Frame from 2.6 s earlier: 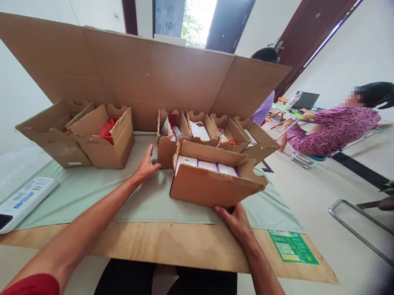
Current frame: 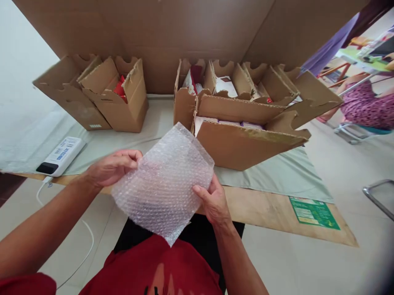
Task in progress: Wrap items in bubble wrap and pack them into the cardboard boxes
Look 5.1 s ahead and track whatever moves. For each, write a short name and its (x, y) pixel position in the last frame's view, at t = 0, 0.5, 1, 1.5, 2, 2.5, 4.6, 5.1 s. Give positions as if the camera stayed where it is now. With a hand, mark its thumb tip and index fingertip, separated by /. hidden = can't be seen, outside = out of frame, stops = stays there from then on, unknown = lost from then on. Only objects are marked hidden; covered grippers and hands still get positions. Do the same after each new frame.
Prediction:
cardboard box with white and purple packages: (240, 135) (240, 135) (240, 135) (240, 135) (240, 135) (240, 135) (240, 135) (219, 148)
bubble wrap sheet: (165, 184) (164, 191) (160, 185) (166, 173) (162, 174) (163, 177) (241, 120) (216, 140)
left hand: (137, 165)/(137, 166) (158, 157)/(160, 157) (145, 175)/(158, 179) (145, 169)/(138, 176) (143, 175)/(138, 175) (144, 173)/(138, 175) (197, 127)/(191, 110) (187, 167)/(176, 149)
right hand: (197, 186)/(200, 168) (186, 219)/(190, 226) (194, 201)/(183, 205) (191, 191)/(184, 180) (182, 178)/(177, 174) (183, 176)/(184, 174) (306, 152)/(306, 142) (237, 171)/(245, 166)

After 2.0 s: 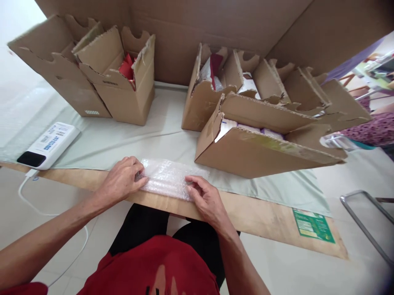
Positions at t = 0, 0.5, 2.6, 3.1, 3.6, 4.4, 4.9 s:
cardboard box with white and purple packages: (262, 139) (262, 139) (262, 139) (238, 157) (140, 129) (169, 94) (172, 79)
bubble wrap sheet: (167, 178) (168, 181) (273, 130) (236, 149) (139, 126) (170, 84) (175, 66)
left hand: (145, 176)/(140, 176) (147, 175)/(140, 177) (222, 133)/(212, 111) (200, 175)/(186, 153) (158, 191)/(132, 171) (183, 151)/(173, 128) (167, 143)/(167, 135)
right hand: (190, 184)/(184, 179) (189, 181)/(190, 179) (340, 175)/(336, 162) (255, 185)/(261, 178) (181, 121)/(189, 90) (179, 158)/(176, 142) (181, 157)/(175, 145)

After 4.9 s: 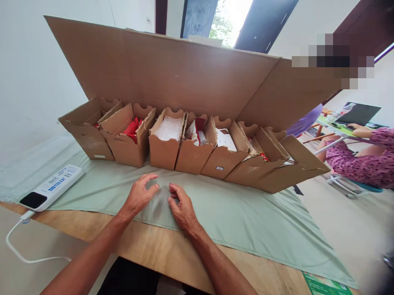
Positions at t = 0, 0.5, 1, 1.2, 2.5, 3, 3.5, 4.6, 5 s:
cardboard box with red snack packets: (129, 135) (129, 135) (134, 181) (165, 216) (231, 189) stops
bubble wrap sheet: hidden hidden hidden hidden hidden (30, 162) (70, 182) (190, 259) (162, 291)
left hand: (159, 185)/(159, 177) (126, 173)/(125, 170) (69, 187)/(78, 182) (98, 198)/(103, 193) (109, 187)/(115, 184) (45, 157)/(40, 156) (57, 182)/(55, 187) (174, 253)/(185, 241) (167, 224)/(173, 222)
right hand: (171, 200)/(167, 187) (133, 150)/(132, 128) (171, 196)/(162, 195) (237, 211)/(233, 195) unknown

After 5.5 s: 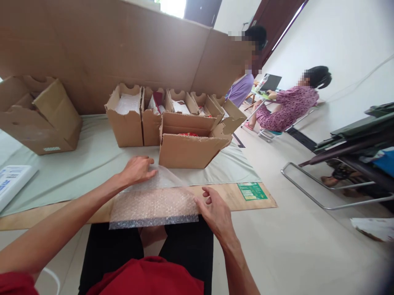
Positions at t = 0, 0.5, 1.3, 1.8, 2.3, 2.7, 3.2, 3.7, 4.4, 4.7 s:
cardboard box with red snack packets: (190, 143) (200, 144) (227, 142) stops
bubble wrap sheet: (155, 201) (158, 200) (158, 195) (158, 193) (156, 194) (158, 189) (155, 182) (157, 178) (163, 188) (164, 183)
left hand: (154, 170)/(152, 167) (180, 161)/(178, 145) (153, 202)/(159, 186) (136, 215)/(141, 193) (124, 173)/(122, 166) (130, 165)/(130, 168) (155, 177)/(156, 164) (136, 196)/(139, 178) (133, 190)/(132, 195) (136, 183)/(133, 185)
right hand: (199, 197)/(203, 190) (213, 159)/(217, 152) (176, 190)/(173, 179) (185, 221)/(180, 204) (194, 190)/(190, 181) (187, 168)/(184, 167) (164, 176)/(163, 164) (188, 199)/(184, 188) (208, 200)/(195, 183) (195, 190)/(194, 181)

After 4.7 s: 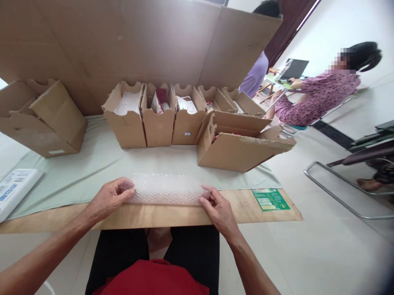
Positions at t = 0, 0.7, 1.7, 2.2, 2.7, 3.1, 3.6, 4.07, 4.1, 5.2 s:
bubble wrap sheet: (166, 189) (167, 189) (176, 200) (174, 194) (173, 178) (173, 178) (173, 189) (170, 185) (169, 186) (338, 114)
left hand: (135, 189)/(133, 191) (132, 187)/(132, 178) (172, 169)/(177, 167) (151, 214)/(170, 196) (162, 186)/(163, 173) (166, 197)/(169, 188) (160, 192)/(161, 191) (157, 190)/(152, 179) (156, 191)/(152, 179) (226, 148)/(231, 149)
right hand: (201, 199)/(200, 187) (202, 190)/(202, 179) (184, 230)/(193, 208) (188, 219)/(181, 213) (180, 188)/(185, 174) (182, 197)/(173, 192) (180, 197)/(178, 182) (176, 194)/(170, 189) (176, 193)/(170, 188) (323, 126)/(330, 125)

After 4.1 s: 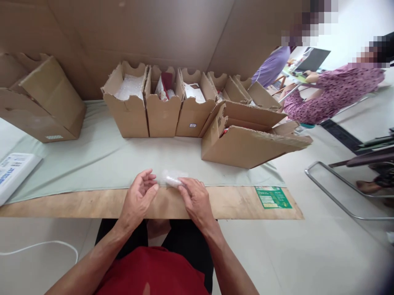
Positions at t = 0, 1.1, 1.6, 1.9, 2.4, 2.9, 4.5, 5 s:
cardboard box with red snack packets: (249, 137) (259, 140) (253, 136) (254, 137) (262, 137) (259, 143) (216, 137) (216, 137)
bubble wrap sheet: (172, 179) outside (332, 120) (305, 125) (277, 131) (276, 138) hidden (263, 119)
left hand: (158, 183)/(154, 170) (235, 143)/(240, 144) (234, 143)/(240, 146) (232, 144)/(239, 146) (227, 145)/(240, 127) unknown
right hand: (178, 187)/(172, 181) (354, 123)/(363, 122) unknown

